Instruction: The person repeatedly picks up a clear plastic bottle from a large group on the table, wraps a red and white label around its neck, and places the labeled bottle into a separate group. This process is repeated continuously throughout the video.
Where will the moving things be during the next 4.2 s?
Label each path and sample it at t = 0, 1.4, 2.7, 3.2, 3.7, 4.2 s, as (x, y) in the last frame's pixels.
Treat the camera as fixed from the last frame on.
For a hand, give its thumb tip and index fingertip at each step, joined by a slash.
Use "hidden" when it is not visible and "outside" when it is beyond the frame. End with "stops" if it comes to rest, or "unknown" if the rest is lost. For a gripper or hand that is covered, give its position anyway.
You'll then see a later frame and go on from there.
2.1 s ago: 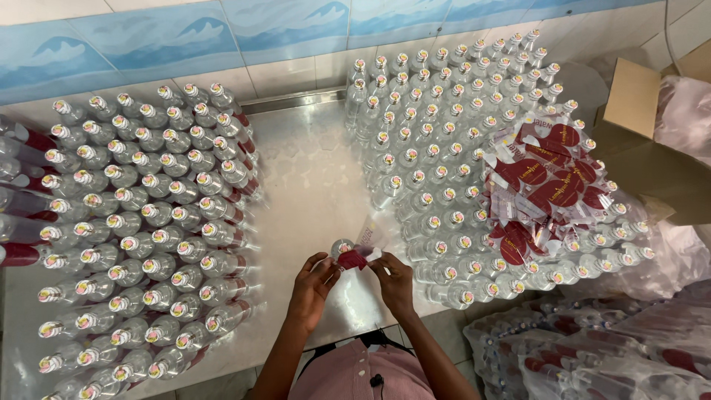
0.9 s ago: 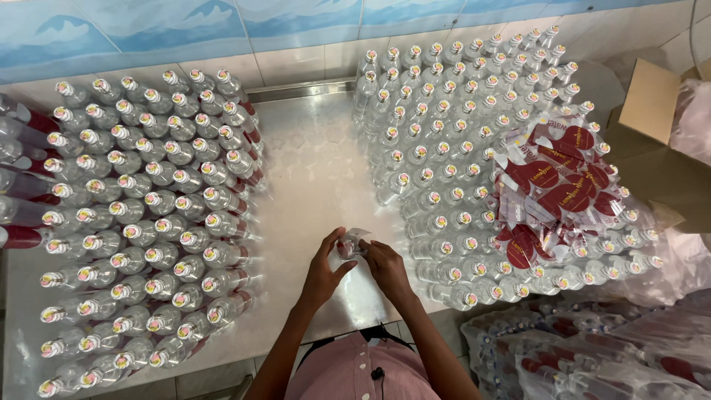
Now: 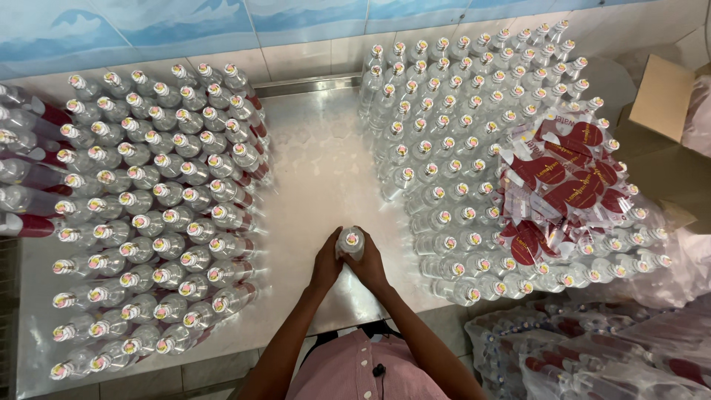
clear plastic bottle: (351, 242) (267, 185) (254, 180) stops
clear plastic bottle: (400, 181) (400, 181) (396, 197) (361, 243) hidden hidden
red and white sleeve label: (351, 249) hidden (268, 188) stops
red and white sleeve label: hidden hidden (537, 175) (455, 199) (355, 236) (338, 242)
left hand: (345, 255)/(340, 227) (277, 187)/(263, 173) (392, 197)/(391, 185) (363, 249)/(364, 237) (357, 243)/(356, 227) (356, 242)/(340, 233)
right hand: (338, 253)/(356, 226) (398, 258)/(413, 232) (527, 182)/(528, 181) (459, 213)/(455, 204) (369, 269)/(357, 258) (356, 266)/(362, 248)

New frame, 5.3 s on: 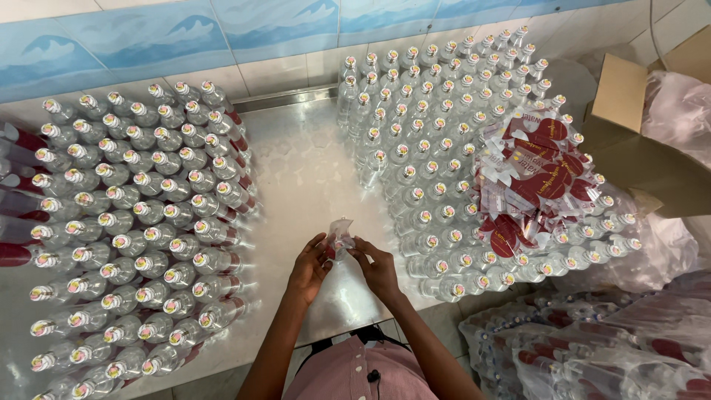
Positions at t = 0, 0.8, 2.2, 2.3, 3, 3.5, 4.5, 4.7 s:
clear plastic bottle: hidden (336, 241) (339, 250) (338, 250) (243, 219) stops
clear plastic bottle: (416, 220) (416, 220) (416, 220) (416, 220) (416, 220) (416, 220) (347, 242) (337, 246)
red and white sleeve label: (337, 239) (335, 245) (341, 258) (342, 257) (253, 224) stops
left hand: (326, 242)/(325, 235) (347, 255)/(329, 227) (344, 254)/(337, 237) (341, 252)/(333, 235) (238, 222)/(229, 207) (398, 237)/(393, 216) (346, 245)/(345, 228) (333, 252)/(335, 232)
right hand: (352, 251)/(348, 241) (344, 260)/(353, 233) (330, 264)/(338, 233) (329, 265)/(341, 231) (461, 217)/(467, 200) (516, 194)/(519, 178) (514, 189)/(515, 188) (525, 188)/(520, 192)

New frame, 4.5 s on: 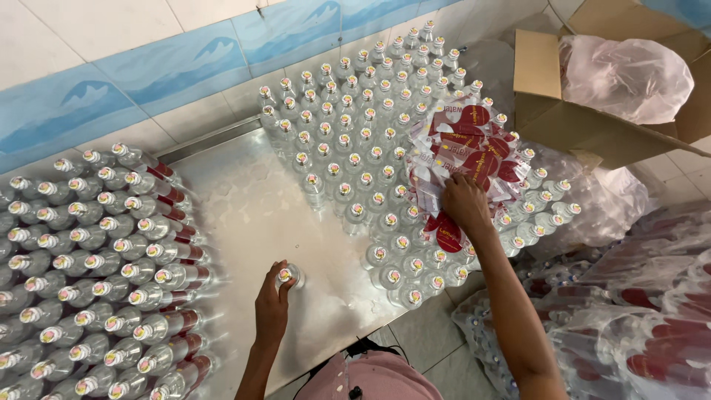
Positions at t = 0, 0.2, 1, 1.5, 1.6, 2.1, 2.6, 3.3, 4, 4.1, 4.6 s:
clear plastic bottle: (290, 277) (282, 283) hidden hidden hidden hidden (269, 283) stops
red and white sleeve label: (461, 181) (459, 184) (266, 290) (264, 285) (269, 285) (275, 273) (278, 280) (281, 283) (283, 292) stops
left hand: (289, 281)/(285, 263) (278, 290)/(277, 270) (255, 298)/(258, 283) (274, 287)/(263, 285) (265, 289)/(259, 284) (247, 288)/(248, 280) (248, 292)/(249, 283) (280, 294)/(257, 270) (273, 307)/(258, 274) (277, 301)/(260, 273) (277, 288)/(267, 273)
right hand: (444, 186)/(446, 184) (448, 185)/(445, 190) (274, 321)/(267, 305) (274, 301)/(273, 279) (276, 292)/(275, 277) (280, 283)/(274, 274) (286, 285)/(276, 277) (279, 297)/(281, 273) (267, 303)/(273, 268) stops

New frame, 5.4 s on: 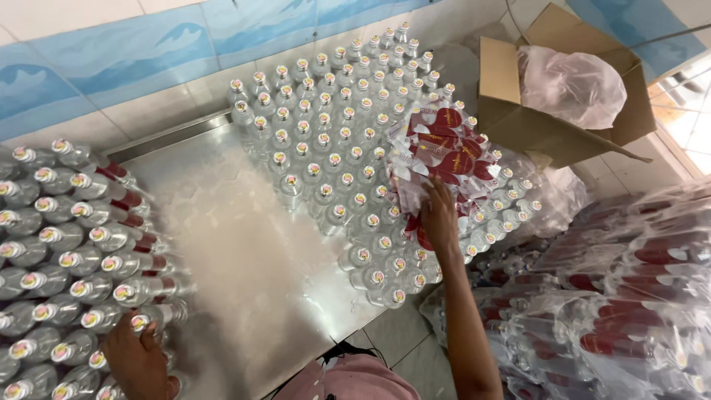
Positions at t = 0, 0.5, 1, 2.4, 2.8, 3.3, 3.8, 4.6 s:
clear plastic bottle: (358, 257) (358, 257) (345, 260) (241, 290) stops
red and white sleeve label: hidden hidden (439, 175) (242, 311) (224, 307) (228, 290) (232, 304) (223, 320)
left hand: (152, 323)/(133, 311) (326, 278)/(321, 257) (354, 268)/(349, 252) (234, 320)/(233, 299) (235, 304)/(221, 301) (212, 306)/(241, 300) (233, 321)/(249, 311) (242, 315)/(234, 323)
right hand: (427, 197)/(421, 182) (430, 180)/(437, 162) (422, 182)/(428, 169) (249, 351)/(240, 320) (241, 329)/(244, 296) (243, 296)/(242, 275) (247, 305)/(242, 287) (242, 319)/(242, 304)

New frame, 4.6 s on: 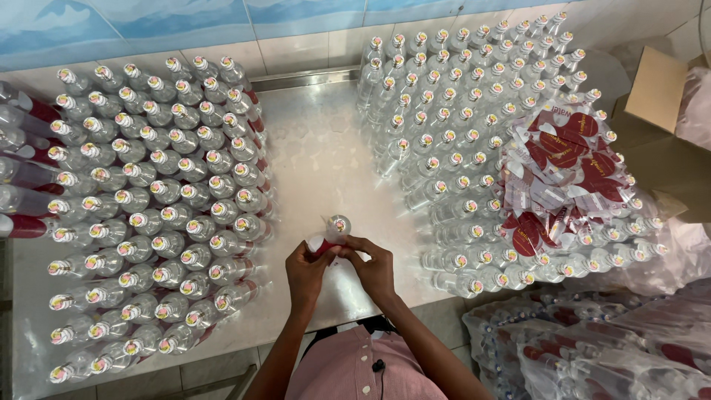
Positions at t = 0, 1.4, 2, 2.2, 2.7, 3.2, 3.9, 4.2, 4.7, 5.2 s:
clear plastic bottle: (339, 227) (339, 227) (339, 227) (339, 227) (338, 226) (339, 230) (340, 230) (340, 230) (310, 243) (256, 258)
red and white sleeve label: (323, 246) (336, 252) (340, 227) (339, 229) (339, 229) (341, 238) (342, 239) (343, 239) (321, 241) (269, 256)
left hand: (341, 247)/(330, 252) (331, 253)/(332, 247) (325, 228)/(321, 223) (329, 235)/(323, 218) (347, 234)/(328, 209) (340, 248)/(325, 212) (346, 234)/(340, 218) (348, 234)/(340, 218) (310, 253)/(298, 238) (254, 264)/(239, 250)
right hand: (338, 251)/(341, 238) (348, 248)/(343, 242) (356, 230)/(350, 227) (356, 232)/(351, 226) (346, 235)/(350, 218) (339, 249)/(350, 213) (334, 245)/(339, 217) (335, 243)/(340, 216) (369, 251)/(380, 224) (527, 209)/(527, 193)

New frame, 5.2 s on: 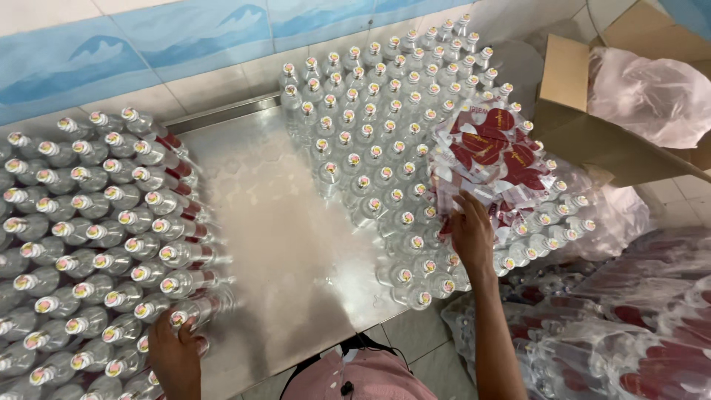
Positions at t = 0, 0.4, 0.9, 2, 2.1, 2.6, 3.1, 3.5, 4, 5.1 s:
clear plastic bottle: (397, 276) (397, 276) (397, 276) (284, 291) (280, 292) (280, 292) (280, 292) (280, 292) (286, 289) (288, 290)
red and white sleeve label: hidden (464, 192) (473, 191) (306, 268) (299, 279) (285, 277) (278, 278) (274, 292) (283, 284) (293, 295)
left hand: (192, 321)/(172, 309) (294, 289)/(286, 268) (408, 297)/(405, 263) (296, 308)/(278, 273) (287, 304)/(267, 268) (256, 276)/(279, 275) (268, 290)/(267, 279) (260, 295)/(263, 280) (298, 297)/(276, 276) (296, 296)/(286, 278)
right hand: (456, 213)/(452, 197) (457, 193)/(453, 177) (469, 191)/(469, 184) (320, 266)/(326, 251) (316, 270)/(321, 254) (297, 271)/(294, 259) (294, 274)/(287, 267) (293, 288)/(285, 283) (288, 300)/(290, 273) (284, 305)/(286, 271)

